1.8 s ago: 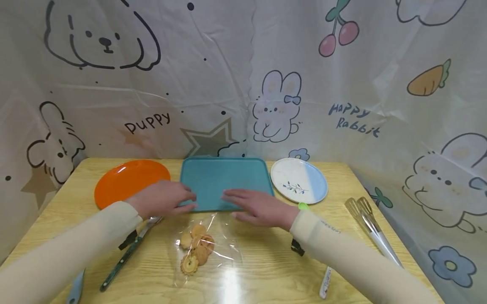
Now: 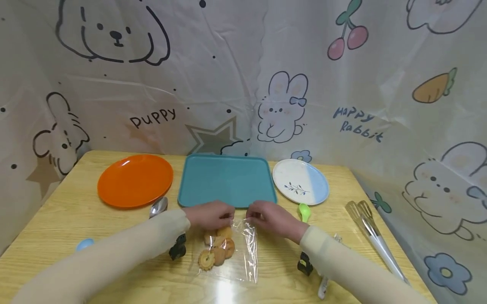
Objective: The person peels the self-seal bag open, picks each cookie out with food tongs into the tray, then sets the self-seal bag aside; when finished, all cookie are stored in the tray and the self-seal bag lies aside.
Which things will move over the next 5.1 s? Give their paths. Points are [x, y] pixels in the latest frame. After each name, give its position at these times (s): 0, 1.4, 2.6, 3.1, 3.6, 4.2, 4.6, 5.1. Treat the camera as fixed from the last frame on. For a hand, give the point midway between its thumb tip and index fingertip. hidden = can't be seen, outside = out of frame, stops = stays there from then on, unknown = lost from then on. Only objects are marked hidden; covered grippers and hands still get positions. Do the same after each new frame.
clear self-seal bag: [224, 250] [226, 245] [228, 242] stops
left hand: [231, 221] [230, 217] [229, 216] [228, 216] [227, 215] [227, 215] [227, 216] [223, 212]
right hand: [247, 218] [254, 216] [255, 240] [263, 238] [262, 251] [260, 258] [272, 257] [256, 230]

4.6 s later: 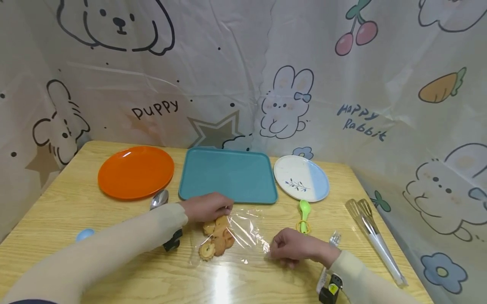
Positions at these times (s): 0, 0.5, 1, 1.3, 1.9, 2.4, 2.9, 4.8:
left hand: [228, 211] [224, 207] [207, 220] [206, 220] [210, 221] [208, 217] [213, 216] [216, 208]
right hand: [272, 252] [257, 225] [256, 226] [257, 226] [257, 225] [257, 225] [257, 224] [371, 228]

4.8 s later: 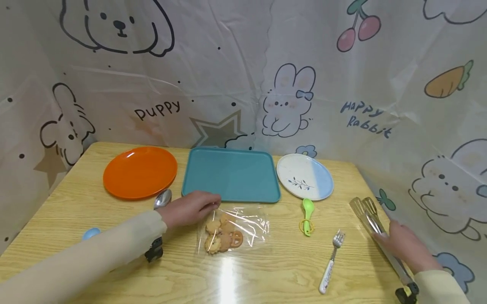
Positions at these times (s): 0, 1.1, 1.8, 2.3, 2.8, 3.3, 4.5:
metal food tongs: [381, 236] [307, 225] [270, 221] [283, 220] [302, 197] [241, 159] [295, 195]
flower-shaped cookie: hidden hidden hidden hidden [262, 193] [210, 157] [207, 161]
right hand: [376, 227] [307, 226] [269, 223] [284, 223] [306, 204] [243, 163] [296, 199]

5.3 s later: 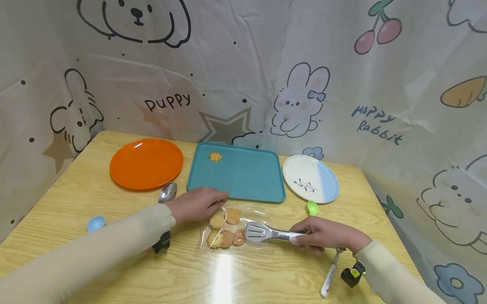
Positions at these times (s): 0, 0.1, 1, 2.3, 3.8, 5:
metal food tongs: [288, 236] [284, 236] [281, 238] [299, 233] [268, 177] [303, 230]
pretzel-shaped cookie: [239, 237] [239, 237] [230, 243] [248, 230] [237, 158] [239, 159]
right hand: [294, 242] [291, 242] [283, 242] [301, 237] [264, 180] [303, 234]

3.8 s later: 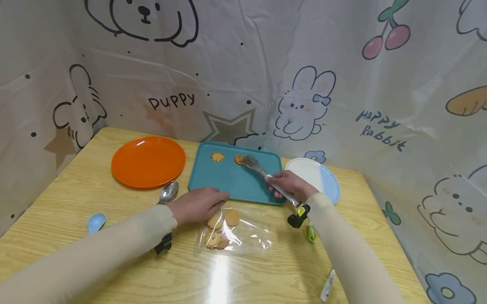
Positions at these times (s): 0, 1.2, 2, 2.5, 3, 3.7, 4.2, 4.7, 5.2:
metal food tongs: [270, 179] [305, 233] [273, 229] [313, 237] [311, 197] [286, 174] [290, 175] [322, 224] [297, 235]
plain round cookie: [232, 218] [232, 218] [234, 219] [265, 221] [278, 177] [264, 161] stops
right hand: [266, 181] [305, 238] [274, 234] [311, 239] [310, 202] [293, 179] [292, 180] [320, 229] [300, 241]

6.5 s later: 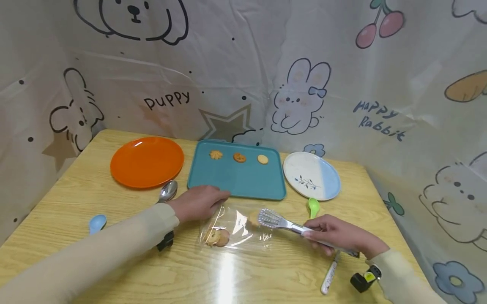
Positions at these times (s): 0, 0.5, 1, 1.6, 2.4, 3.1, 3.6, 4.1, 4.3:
metal food tongs: [304, 231] [296, 196] [247, 173] [251, 177] [318, 225] [282, 234] [287, 230] [270, 233] [268, 232]
swirl butter cookie: [256, 219] [256, 177] [214, 170] [216, 173] stops
right hand: [305, 235] [295, 202] [253, 178] [254, 179] [318, 230] [287, 240] [287, 234] [273, 238] [272, 237]

